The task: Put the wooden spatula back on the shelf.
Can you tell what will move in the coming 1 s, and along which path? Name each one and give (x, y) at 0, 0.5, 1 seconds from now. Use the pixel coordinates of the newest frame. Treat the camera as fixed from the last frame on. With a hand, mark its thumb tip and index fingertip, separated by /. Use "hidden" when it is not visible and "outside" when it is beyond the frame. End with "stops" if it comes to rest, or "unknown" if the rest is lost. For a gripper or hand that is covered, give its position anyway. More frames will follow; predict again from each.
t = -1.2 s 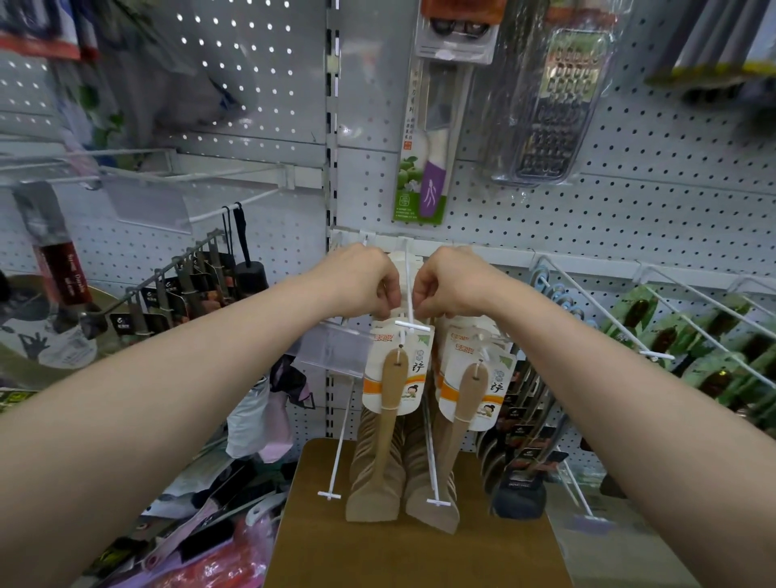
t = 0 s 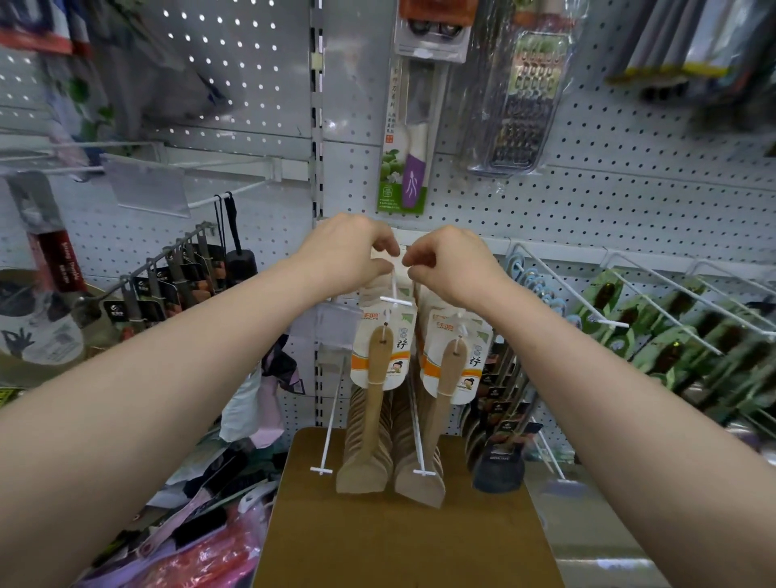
left hand: (393, 261)/(399, 249) (417, 338)/(441, 317) (376, 448)/(356, 408)
right hand: (411, 265)/(401, 257) (438, 345)/(422, 337) (459, 468)/(462, 428)

